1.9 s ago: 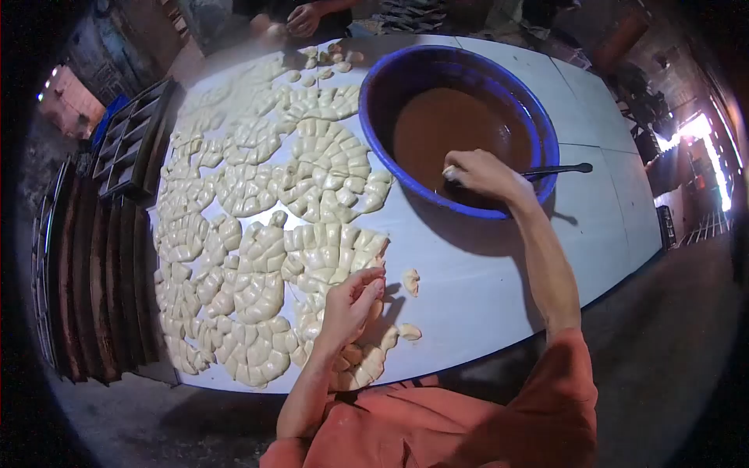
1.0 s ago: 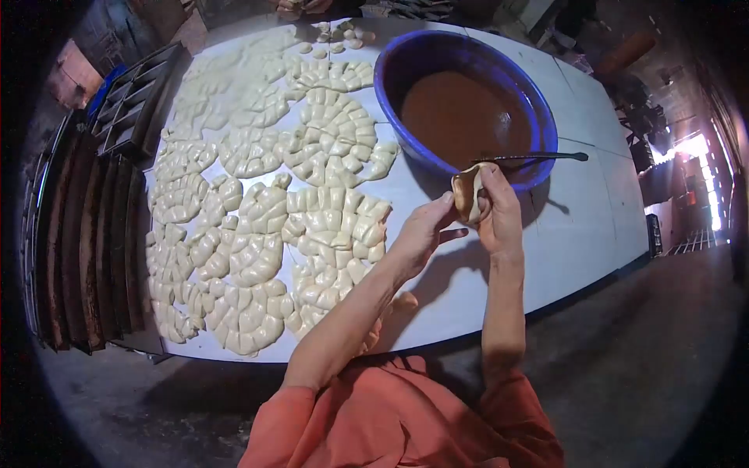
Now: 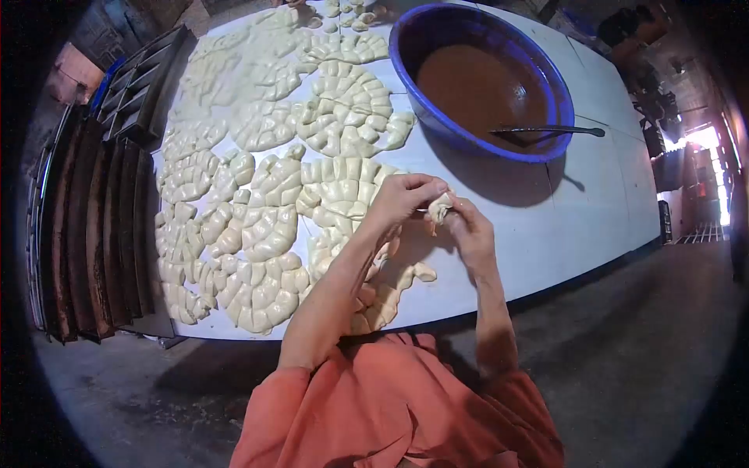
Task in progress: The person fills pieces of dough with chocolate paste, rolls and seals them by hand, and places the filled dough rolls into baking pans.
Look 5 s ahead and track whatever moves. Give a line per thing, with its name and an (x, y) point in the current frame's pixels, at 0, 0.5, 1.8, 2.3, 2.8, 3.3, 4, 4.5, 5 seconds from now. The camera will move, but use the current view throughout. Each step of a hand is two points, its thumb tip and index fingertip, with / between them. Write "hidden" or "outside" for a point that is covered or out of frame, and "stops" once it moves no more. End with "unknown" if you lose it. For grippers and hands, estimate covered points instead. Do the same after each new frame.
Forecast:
pale dough piece: (440, 209) (446, 215) (456, 237) stops
pale dough piece: (425, 273) (425, 273) (425, 273) (469, 260) (465, 247) (447, 249) (455, 239) (467, 233) (505, 129)
small dough scrap: (430, 221) (430, 221) (430, 221) (430, 221) (449, 236) hidden hidden hidden hidden
left hand: (443, 181)/(446, 187) (442, 204)/(451, 203) (397, 248)/(391, 231) (414, 269)/(414, 252) (442, 235)/(445, 228) (428, 246)/(440, 230) (463, 252)/(453, 224) (456, 224)/(439, 177) (462, 219)/(441, 178)
right hand: (444, 211)/(441, 198) (448, 207)/(455, 203) (429, 278)/(432, 254) (475, 252)/(467, 240) (469, 237)/(465, 233) (438, 245)/(438, 237) (463, 242)/(456, 227) (468, 228)/(470, 215) (515, 111)/(511, 114)

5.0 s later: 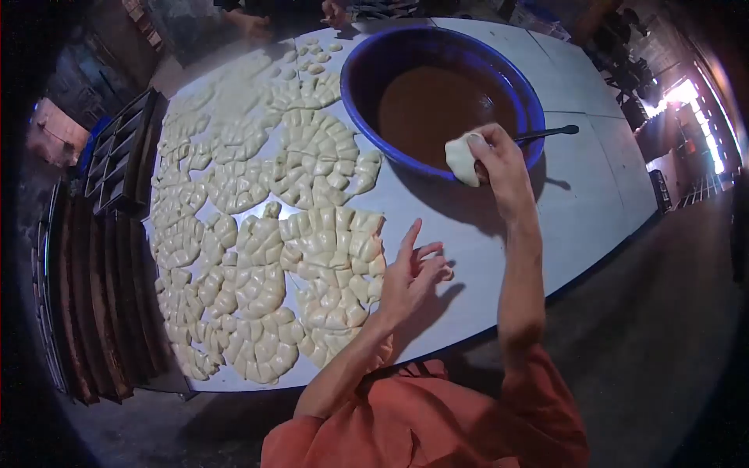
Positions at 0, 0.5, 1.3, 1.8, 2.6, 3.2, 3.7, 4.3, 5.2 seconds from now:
pale dough piece: (465, 158) (438, 162) (423, 208) (404, 225) (417, 239) (445, 256) (428, 246) stops
pale dough piece: hidden hidden hidden hidden hidden (397, 314) (397, 314) (407, 325) (443, 293)
left hand: (436, 257)/(411, 217) (390, 263)/(390, 250) (393, 208)/(402, 206) (390, 208)/(396, 202) (412, 236)/(416, 230) (383, 258)/(382, 245) (343, 284)/(342, 269) (383, 335)/(382, 328) (383, 337)/(384, 327)
right hand: (471, 137)/(468, 140) (434, 159)/(435, 158) (435, 212)/(431, 190) (404, 223)/(398, 215) (424, 232)/(428, 221) (444, 267)/(450, 243) (427, 269)/(425, 237) (409, 312)/(401, 312) (439, 287)/(437, 277)

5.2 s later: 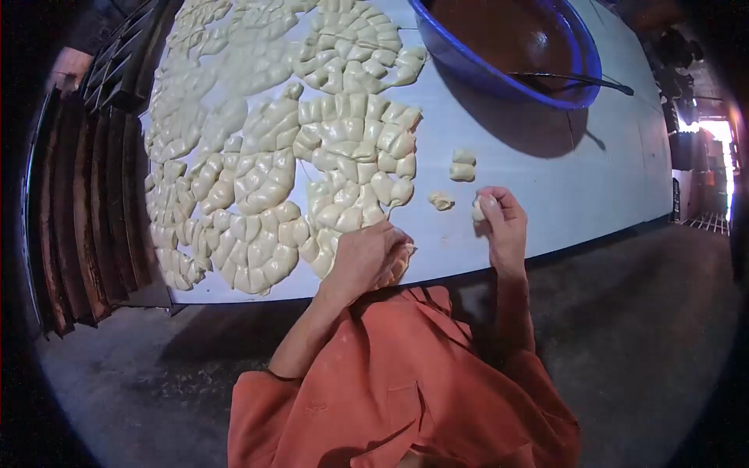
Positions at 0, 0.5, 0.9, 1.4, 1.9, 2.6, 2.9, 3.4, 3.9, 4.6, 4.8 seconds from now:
pale dough piece: (480, 209) (459, 214) (454, 217) (491, 230) (464, 205) (516, 156) (519, 58) (516, 64) (511, 118) (484, 140) (497, 134)
left hand: (403, 249)/(405, 238) (437, 215)/(444, 200) (445, 220)/(439, 209) (439, 225)/(443, 205) (458, 205)/(453, 194) (532, 181)/(494, 114) (476, 159)/(473, 139) (473, 160)/(471, 149) (484, 113)/(491, 119) (490, 115)/(487, 117) (497, 130)/(494, 126)
right hand: (478, 201)/(476, 191) (451, 211)/(449, 204) (448, 218)/(447, 206) (491, 223)/(487, 211) (464, 197)/(462, 186) (553, 131)/(539, 131) (517, 42)/(514, 46) (505, 53)/(506, 63) (540, 111)/(530, 96) (484, 148)/(486, 132) (497, 151)/(506, 133)

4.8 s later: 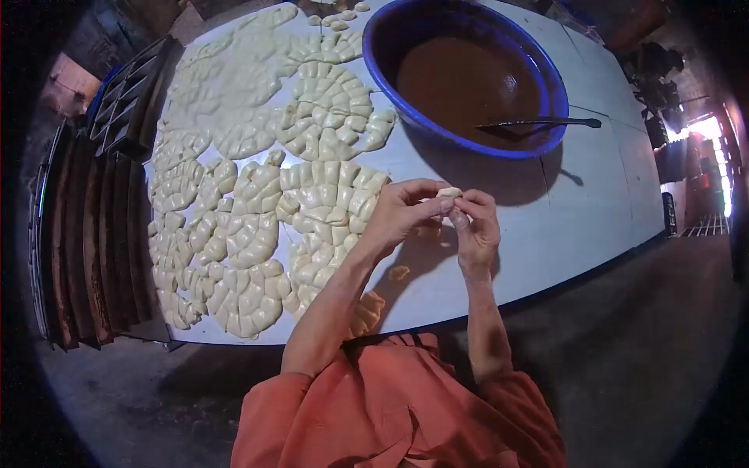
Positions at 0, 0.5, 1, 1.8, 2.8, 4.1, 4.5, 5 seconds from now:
pale dough piece: (448, 197) (444, 221) (451, 234) (437, 245) stops
pale dough piece: hidden hidden hidden (368, 297) (388, 310) (390, 305) (406, 308) (390, 295)
left hand: (446, 194)/(448, 188) (443, 208)/(445, 209) (425, 234)/(441, 209) (389, 248)/(382, 206) (372, 321)/(366, 287) (386, 317)/(382, 289) (374, 311)/(377, 299) (390, 327)/(382, 280)
right hand: (449, 212)/(457, 194) (448, 209)/(457, 205) (461, 231)/(460, 219) (442, 258)/(444, 241) (390, 314)/(391, 301) (393, 304)/(392, 296) (418, 303)/(412, 297) (397, 291)/(387, 280)

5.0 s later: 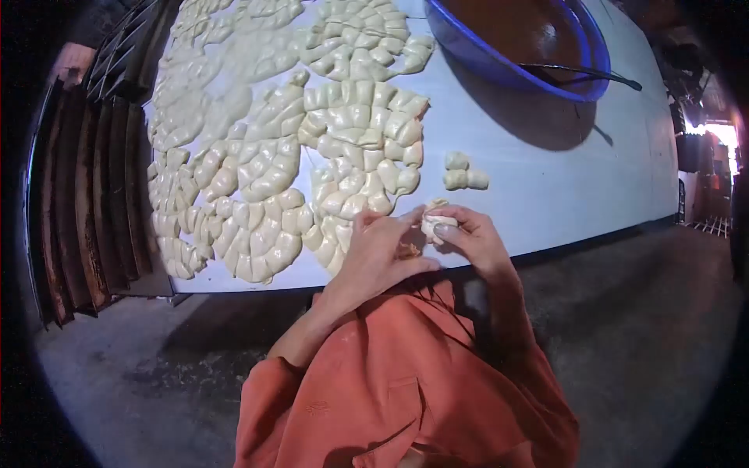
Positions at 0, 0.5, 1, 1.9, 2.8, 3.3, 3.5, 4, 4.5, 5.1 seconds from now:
pale dough piece: (439, 227) (448, 214) (511, 162) (537, 130) (530, 40) (498, 94) (483, 100) (484, 116) (485, 137) (483, 160)
left hand: (433, 266)/(424, 210) (428, 219)/(406, 164) (517, 164)/(472, 91) (561, 160)/(529, 79) (475, 131)/(473, 119) (469, 91)/(474, 90) (475, 103)/(471, 96) (483, 97)/(479, 96) (491, 133)/(489, 127) (452, 177)/(469, 143)
right hand: (439, 225)/(428, 213) (450, 212)/(453, 196) (500, 171)/(509, 152) (562, 116)/(545, 108) (517, 23)/(513, 34) (513, 100)/(508, 80) (484, 121)/(489, 90) (485, 137)/(486, 106) (494, 125)/(498, 124) (486, 182)/(489, 146)

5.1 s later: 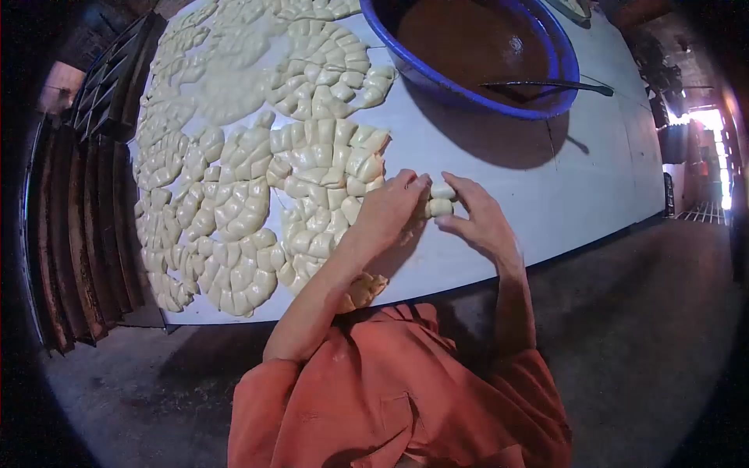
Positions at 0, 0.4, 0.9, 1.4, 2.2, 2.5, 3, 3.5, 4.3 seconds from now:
pale dough piece: hidden hidden (367, 286) (365, 289) (359, 264) (376, 263) (377, 253) (363, 254) (394, 310)
small dough scrap: (402, 237) (402, 237) (402, 237) (402, 237) (402, 242) (384, 256) hidden hidden hidden
left hand: (413, 209)/(428, 175) (410, 221)/(421, 193) (336, 241)/(327, 213) (348, 300)/(340, 282) (362, 272)/(353, 235) (371, 274)/(360, 222) (363, 258)/(366, 245) (357, 251)/(358, 246) (352, 226)/(355, 224)
right hand: (447, 212)/(448, 176) (440, 223)/(435, 194) (394, 292)/(390, 265) (403, 272)/(402, 256) (403, 243)/(400, 230) (376, 260)/(373, 246) (387, 243)/(381, 237) (361, 255)/(360, 240) (388, 317)/(374, 310)

